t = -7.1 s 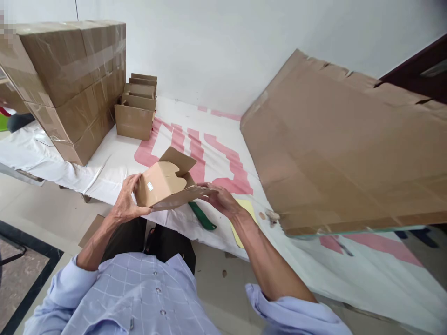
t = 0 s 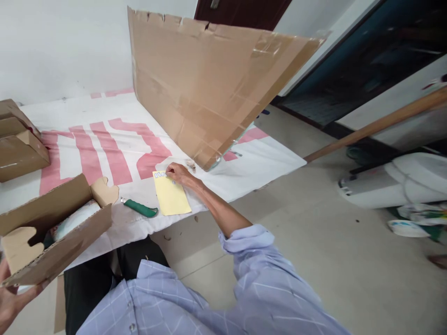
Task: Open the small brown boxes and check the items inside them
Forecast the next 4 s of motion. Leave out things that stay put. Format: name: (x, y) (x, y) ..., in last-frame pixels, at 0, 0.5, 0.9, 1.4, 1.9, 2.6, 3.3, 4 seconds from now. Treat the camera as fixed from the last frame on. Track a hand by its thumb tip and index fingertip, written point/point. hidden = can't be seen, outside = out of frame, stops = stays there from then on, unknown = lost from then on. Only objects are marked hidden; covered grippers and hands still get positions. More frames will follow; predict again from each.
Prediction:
small brown cardboard box: hidden hidden hidden (70, 234) (59, 240) (56, 250) (80, 242) (85, 244)
pink and white wipes pack: hidden hidden hidden (75, 233) (67, 235) (69, 249) (85, 247) (78, 242)
small white sticker: (167, 173) (166, 172) (165, 173) (164, 178) (162, 185) (162, 185) (162, 185) hidden
right hand: (169, 174)/(167, 175) (169, 173)/(168, 174) (169, 175)/(167, 174) (154, 175)/(152, 174) (103, 241)/(96, 215) (95, 264)/(89, 221) (103, 236)/(105, 231) (93, 242)/(78, 231)

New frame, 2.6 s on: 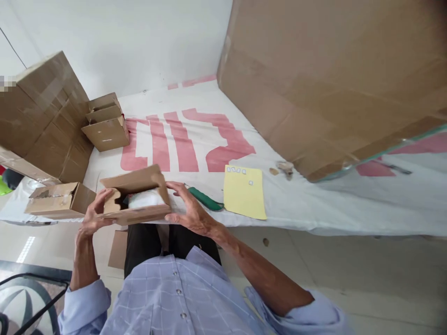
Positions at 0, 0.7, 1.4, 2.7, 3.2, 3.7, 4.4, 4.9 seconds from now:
small brown cardboard box: (135, 197) (150, 199) (154, 201) (151, 195) (151, 195) (151, 195) (152, 193) (140, 170)
pink and white wipes pack: (145, 199) (153, 203) (149, 198) (130, 143) (136, 149) (117, 108) (114, 150) (109, 150)
left hand: (116, 221)/(112, 193) (133, 215)/(132, 188) (137, 229)/(123, 183) (113, 136)/(122, 146) (119, 142)/(130, 149) (89, 103)/(104, 106) (111, 158)/(107, 141) (106, 145)/(99, 138)
right hand: (165, 216)/(165, 183) (170, 200)/(172, 197) (161, 202)/(150, 190) (142, 119)/(135, 138) unknown

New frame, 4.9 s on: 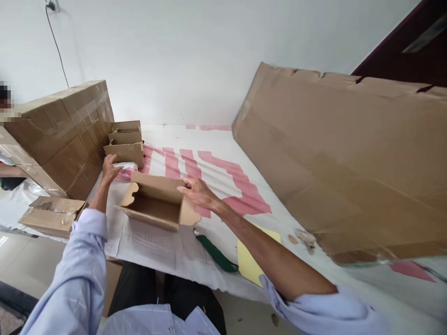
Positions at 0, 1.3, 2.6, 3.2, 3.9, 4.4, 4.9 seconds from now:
small brown cardboard box: (156, 203) (121, 159) (125, 164) stops
small brown cardboard box: (53, 216) (53, 216) (150, 240) (152, 240) (149, 244) (154, 242) (154, 237)
green utility knife: (216, 253) (206, 245) (185, 228) (167, 222) (141, 233) (193, 229) (220, 224)
left hand: (123, 165)/(119, 156) (144, 174)/(141, 170) (122, 247)/(112, 233) (126, 257)/(123, 232) (128, 258)/(124, 232) (130, 255)/(127, 230) (130, 253)/(126, 223)
right hand: (178, 189)/(191, 187) (209, 253)/(210, 248) (186, 233)/(184, 228) (178, 223)/(177, 225) (146, 229)/(155, 235) (197, 227)/(200, 235) (219, 228)/(219, 226)

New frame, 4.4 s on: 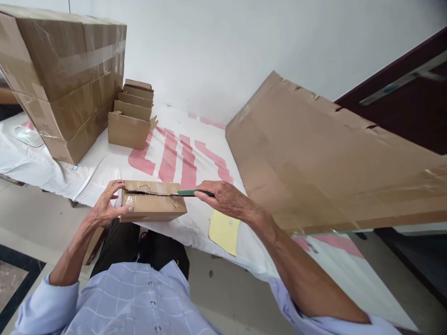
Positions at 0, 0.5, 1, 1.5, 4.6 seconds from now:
small brown cardboard box: (152, 201) (152, 198) (153, 198) (155, 197) (147, 190)
green utility knife: (191, 193) (207, 195) (197, 201) (189, 206) (189, 206)
left hand: (131, 208)/(128, 188) (133, 205)/(130, 181) (142, 202)/(136, 185) (141, 202)/(135, 183) (136, 191)/(136, 177)
right hand: (197, 191)/(195, 198) (207, 198)/(206, 197) (175, 202)/(175, 200) (186, 193)/(185, 201) (257, 209)/(254, 207)

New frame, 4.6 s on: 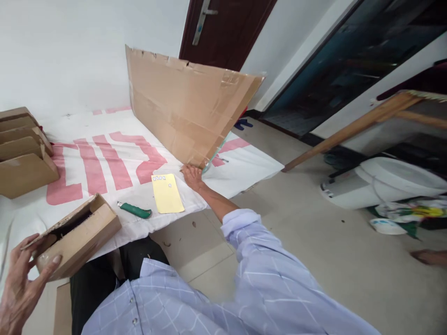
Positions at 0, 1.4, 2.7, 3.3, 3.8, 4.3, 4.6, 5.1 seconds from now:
small brown cardboard box: (75, 237) (84, 245) (87, 256) (81, 248) stops
purple tissue pack: hidden (89, 244) (83, 254) (37, 225) (36, 177) (60, 194) (58, 194) outside
left hand: (56, 255)/(49, 239) (75, 262)/(51, 231) (65, 323)/(41, 251) (22, 253)/(11, 214) (10, 193)/(29, 183) (47, 202)/(57, 200) (48, 201)/(57, 199) outside
right hand: (182, 172)/(181, 171) (103, 266)/(107, 272) (91, 242)/(96, 247) (37, 196)/(49, 206) (46, 162)/(49, 172) (63, 184)/(66, 192) (59, 186)/(62, 191) (16, 191)/(2, 143)

